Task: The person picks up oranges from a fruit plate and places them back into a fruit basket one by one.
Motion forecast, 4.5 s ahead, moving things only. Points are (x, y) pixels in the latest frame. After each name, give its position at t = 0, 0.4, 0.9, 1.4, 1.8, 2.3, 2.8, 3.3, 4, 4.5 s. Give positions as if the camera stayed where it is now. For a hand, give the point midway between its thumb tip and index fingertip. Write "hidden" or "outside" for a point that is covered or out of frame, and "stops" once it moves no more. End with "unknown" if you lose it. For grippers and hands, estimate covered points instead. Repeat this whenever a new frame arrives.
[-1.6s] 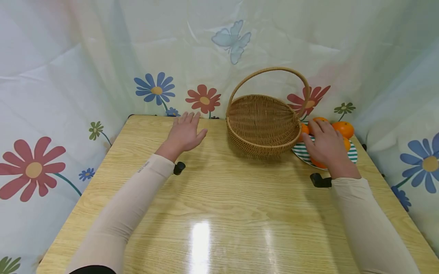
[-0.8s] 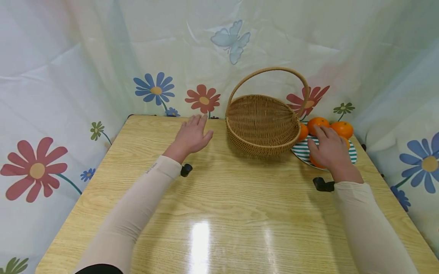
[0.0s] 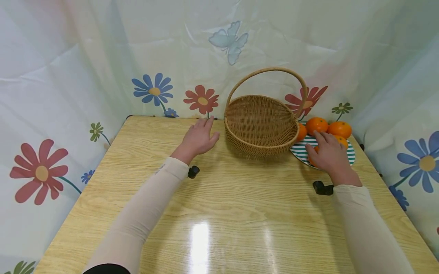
left hand: (226, 124) (229, 124) (232, 123) (237, 123) (240, 122) (243, 122) (242, 122) (240, 123) (235, 124) (235, 124)
right hand: (320, 136) (320, 139) (321, 141) (322, 144) (321, 144) (321, 146) (322, 149) (324, 152) (323, 154) (319, 149)

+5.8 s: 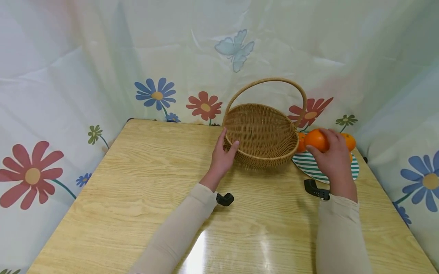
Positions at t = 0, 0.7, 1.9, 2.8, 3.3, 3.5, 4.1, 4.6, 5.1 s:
orange: (316, 142) (303, 136) (287, 137) (261, 138) stops
right hand: (324, 136) (311, 132) (295, 135) (301, 137) (310, 136) (315, 136) (323, 138) (330, 139) (339, 141)

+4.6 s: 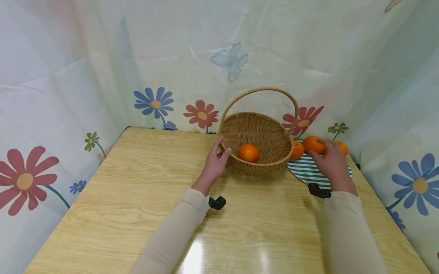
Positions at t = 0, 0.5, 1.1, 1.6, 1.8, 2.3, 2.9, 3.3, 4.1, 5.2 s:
orange: (335, 164) (335, 164) (329, 162) (329, 162) (329, 161) (328, 160) (328, 160) (327, 155) (324, 148) (316, 140)
right hand: (324, 145) (332, 147) (336, 152) (335, 155) (336, 155) (336, 159) (336, 158) (334, 153) (331, 143) (322, 134)

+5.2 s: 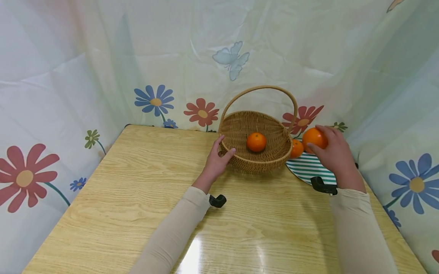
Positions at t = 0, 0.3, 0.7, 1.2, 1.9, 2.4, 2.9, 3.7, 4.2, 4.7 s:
orange: (315, 140) (313, 138) (308, 137) (301, 136) (291, 138) (286, 139) (247, 137) stops
right hand: (321, 133) (319, 132) (314, 132) (308, 132) (299, 135) (294, 137) (296, 140) (301, 143) (303, 144) (305, 145)

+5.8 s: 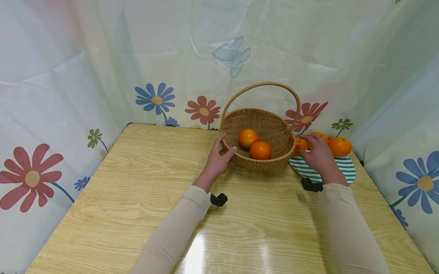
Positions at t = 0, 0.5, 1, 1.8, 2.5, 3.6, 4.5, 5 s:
orange: (299, 146) (299, 146) (300, 145) (299, 145) (299, 145) (310, 142) (311, 135) (315, 131)
right hand: (309, 144) (309, 143) (309, 142) (304, 144) (303, 144) (317, 139) (320, 131) (325, 128)

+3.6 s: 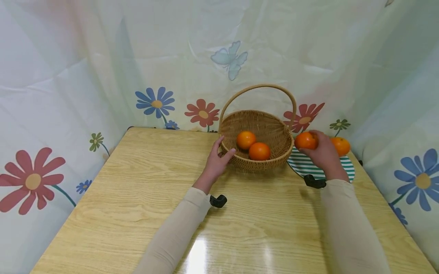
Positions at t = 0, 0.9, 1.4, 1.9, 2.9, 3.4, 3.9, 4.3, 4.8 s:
orange: (306, 142) (306, 135) (310, 131) (308, 128) (293, 129) (289, 131) (288, 132) (286, 134) (269, 140)
right hand: (314, 139) (316, 131) (321, 128) (320, 127) (303, 129) (297, 132) (295, 135) (293, 137) (298, 135)

